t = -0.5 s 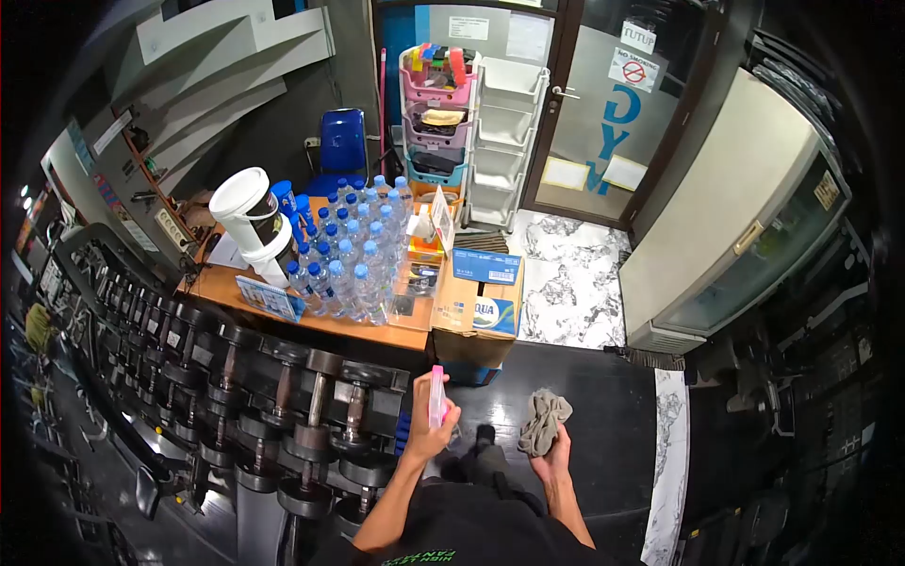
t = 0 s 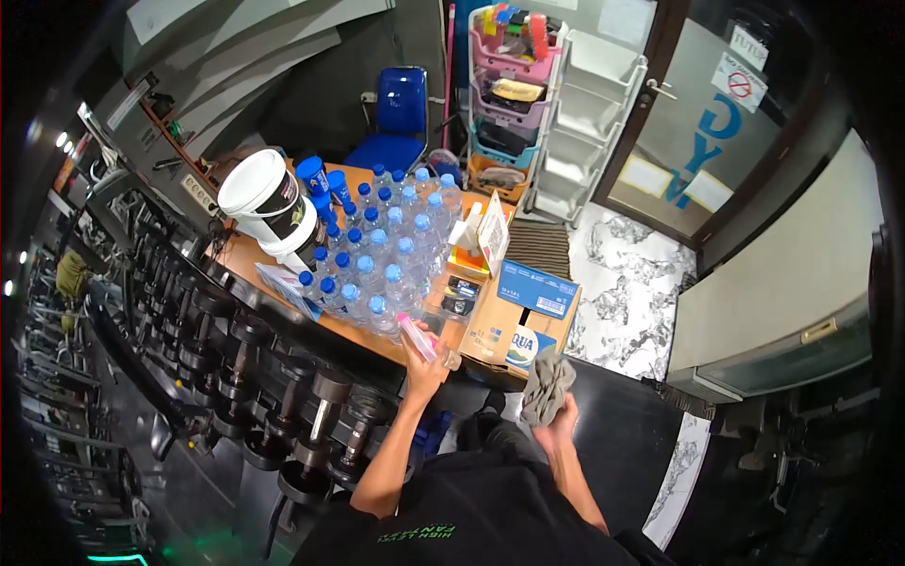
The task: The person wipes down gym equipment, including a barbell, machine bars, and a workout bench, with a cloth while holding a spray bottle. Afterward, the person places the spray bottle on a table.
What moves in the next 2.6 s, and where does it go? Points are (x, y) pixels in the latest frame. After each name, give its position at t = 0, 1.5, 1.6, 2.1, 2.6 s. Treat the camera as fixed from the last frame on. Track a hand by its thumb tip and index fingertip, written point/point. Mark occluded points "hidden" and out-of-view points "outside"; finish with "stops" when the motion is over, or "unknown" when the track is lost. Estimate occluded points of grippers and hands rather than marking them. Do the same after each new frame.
pink spray bottle: (419, 338) (428, 318) stops
gray cloth: (547, 386) (569, 353) (573, 367) (624, 385) (716, 328)
left hand: (445, 336)/(420, 317) (471, 376)/(456, 355) (502, 407)/(500, 390) (615, 487)/(605, 438) (716, 445)/(702, 399)
right hand: (563, 385)/(545, 369) (580, 353)/(570, 341) (581, 365)/(577, 350) (624, 388)/(624, 375) (718, 340)/(715, 326)

